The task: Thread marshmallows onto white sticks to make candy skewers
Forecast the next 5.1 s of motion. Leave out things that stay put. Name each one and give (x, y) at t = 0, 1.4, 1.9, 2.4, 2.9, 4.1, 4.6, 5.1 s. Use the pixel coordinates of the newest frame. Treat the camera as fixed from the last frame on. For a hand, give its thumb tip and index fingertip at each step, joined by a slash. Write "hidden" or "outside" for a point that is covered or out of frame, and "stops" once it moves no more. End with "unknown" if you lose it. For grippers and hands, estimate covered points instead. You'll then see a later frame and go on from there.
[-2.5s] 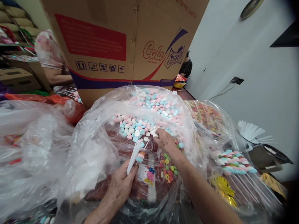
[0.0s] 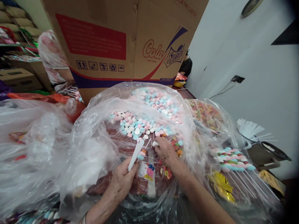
bundle of white sticks: (136, 154) (141, 156) (141, 156) (138, 155) (137, 154) (138, 155) (143, 158) (144, 157)
marshmallow skewer: (142, 154) (146, 157) (145, 158) (144, 158) (144, 156) (145, 157) (149, 158) (149, 158)
white marshmallow pair: (155, 144) (155, 143) (153, 144) (147, 153) (148, 149) (149, 150) (154, 153) (154, 152)
left hand: (138, 163)/(138, 171) (141, 164)/(143, 167) (141, 164)/(139, 174) (140, 165)/(136, 176) (140, 164)/(137, 175) (140, 165)/(136, 177) (142, 166)/(140, 176) (142, 166)/(140, 176)
right hand: (158, 146)/(155, 146) (157, 145)/(151, 139) (156, 146)/(149, 141) (148, 155)/(142, 150) (173, 149)/(171, 152) (168, 149)/(165, 147) (159, 146)/(161, 145) (159, 147)/(159, 142)

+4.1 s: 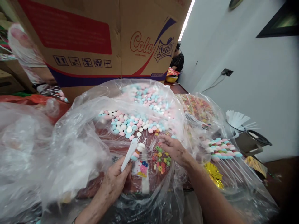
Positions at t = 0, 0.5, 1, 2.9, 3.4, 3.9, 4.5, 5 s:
bundle of white sticks: (129, 154) (135, 156) (135, 155) (121, 152) (122, 152) (123, 152) (130, 154) (131, 152)
marshmallow skewer: (136, 154) (141, 155) (141, 155) (130, 148) (131, 148) (132, 148) (138, 149) (138, 150)
white marshmallow pair: (141, 147) (145, 149) (146, 149) (132, 143) (133, 143) (134, 143) (140, 146) (140, 146)
red gummy ring: hidden (149, 141) (150, 140) (134, 137) (135, 138) (136, 138) (142, 141) (142, 141)
left hand: (132, 163)/(129, 175) (133, 164)/(133, 174) (133, 164)/(133, 174) (126, 160)/(125, 171) (126, 160)/(126, 171) (127, 161)/(126, 172) (130, 162)/(132, 171) (130, 161)/(132, 169)
right hand: (159, 145)/(157, 142) (149, 142)/(152, 141) (149, 143)/(150, 139) (155, 140)/(152, 141) (150, 134)/(147, 135) (150, 136)/(146, 137) (148, 133)/(148, 131) (145, 135)/(145, 133)

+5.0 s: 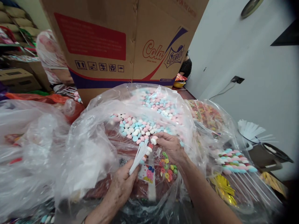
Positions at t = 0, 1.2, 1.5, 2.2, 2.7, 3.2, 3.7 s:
bundle of white sticks: (139, 156) (128, 157) (129, 157) (131, 158) (133, 158) (131, 156) (130, 156)
marshmallow skewer: (146, 154) (140, 155) (172, 146) (230, 162) hidden hidden hidden
white marshmallow pair: (149, 151) (141, 152) (174, 143) hidden hidden hidden hidden
pale marshmallow pair: (154, 140) (145, 146) (178, 136) hidden hidden hidden hidden
left hand: (138, 165)/(139, 173) (137, 167)/(131, 178) unknown
right hand: (155, 140)/(154, 137) (146, 154)/(142, 146) (174, 145)/(176, 127) (232, 160)/(222, 149) (177, 144)/(172, 145) (149, 142)/(145, 140) unknown

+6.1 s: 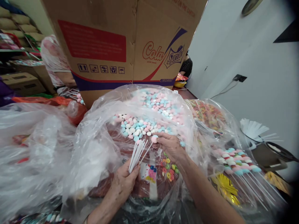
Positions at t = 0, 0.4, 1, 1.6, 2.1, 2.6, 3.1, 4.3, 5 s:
bundle of white sticks: hidden (136, 156) (135, 156) (134, 156) (134, 156) (136, 157) (139, 158) (140, 158) (126, 154)
marshmallow skewer: hidden (146, 152) (143, 157) (143, 155) (144, 154) (145, 156) (147, 157) (146, 159) (137, 151)
pink and blue marshmallow pair: (154, 139) (152, 141) (146, 147) (144, 154) (144, 154) (146, 155) (148, 157) (146, 159) (137, 151)
right hand: (155, 139)/(153, 136) (152, 141)/(150, 136) (149, 150)/(141, 146) (175, 148)/(173, 151) (174, 152)/(171, 152) (169, 153)/(167, 156) (166, 152)/(164, 153) (153, 155)/(147, 154) (142, 146)/(139, 143)

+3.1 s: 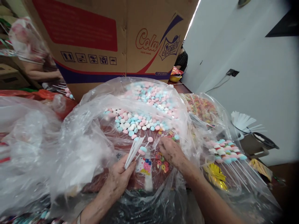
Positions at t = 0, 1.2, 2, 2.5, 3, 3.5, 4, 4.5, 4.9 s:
bundle of white sticks: (134, 152) (134, 152) (120, 149) (124, 150) (128, 151) (133, 151) (133, 151) (131, 150) (129, 151)
marshmallow skewer: (142, 151) (140, 153) (132, 145) (135, 147) (137, 148) (140, 150) (140, 150) (138, 149) (135, 154)
pink and blue marshmallow pair: (143, 151) (141, 153) (132, 145) (135, 147) (137, 148) (141, 150) (140, 150) (138, 149) (134, 155)
pink and blue marshmallow pair: hidden hidden hidden (151, 138) (150, 138) (150, 135) (148, 137) (141, 140) (137, 148)
left hand: (135, 162)/(133, 173) (135, 161)/(135, 169) (131, 156)/(127, 167) unknown
right hand: (161, 145)/(159, 147) (148, 149)/(142, 148) (137, 141)/(134, 137) (152, 139)/(150, 138) (150, 139)/(146, 137) (151, 136)/(149, 131) (148, 138)/(146, 132) (144, 145)/(137, 136) (141, 150)/(133, 143)

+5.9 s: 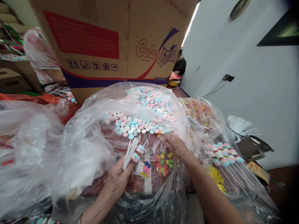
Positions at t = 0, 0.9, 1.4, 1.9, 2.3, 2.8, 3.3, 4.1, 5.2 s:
bundle of white sticks: (130, 153) (130, 154) (135, 156) (137, 156) (135, 157) (135, 155) (134, 155) (133, 157) (131, 155)
marshmallow skewer: (138, 154) (138, 154) (142, 156) (143, 157) (142, 156) (141, 155) (141, 155) (144, 158) (141, 155)
pink and blue marshmallow pair: (136, 157) (136, 157) (140, 160) (140, 160) (139, 159) (139, 159) (138, 159) (141, 162) (138, 160)
pink and blue marshmallow pair: (141, 149) (141, 149) (145, 152) (146, 153) (145, 153) (144, 151) (143, 151) (146, 154) (144, 152)
left hand: (134, 162)/(132, 171) (134, 162)/(132, 174) (136, 163)/(137, 168) (136, 164)/(138, 168) (136, 163)/(138, 167) (136, 162)/(137, 167) (136, 162)/(137, 167) (137, 166)/(134, 180) (136, 164)/(136, 171)
right hand: (167, 142)/(165, 143) (162, 141)/(162, 144) (159, 142)/(158, 137) (153, 146)/(151, 142) (155, 146)/(151, 143) (154, 150)/(147, 142) (152, 149)/(149, 142) (152, 149)/(150, 145) (164, 141)/(161, 144)

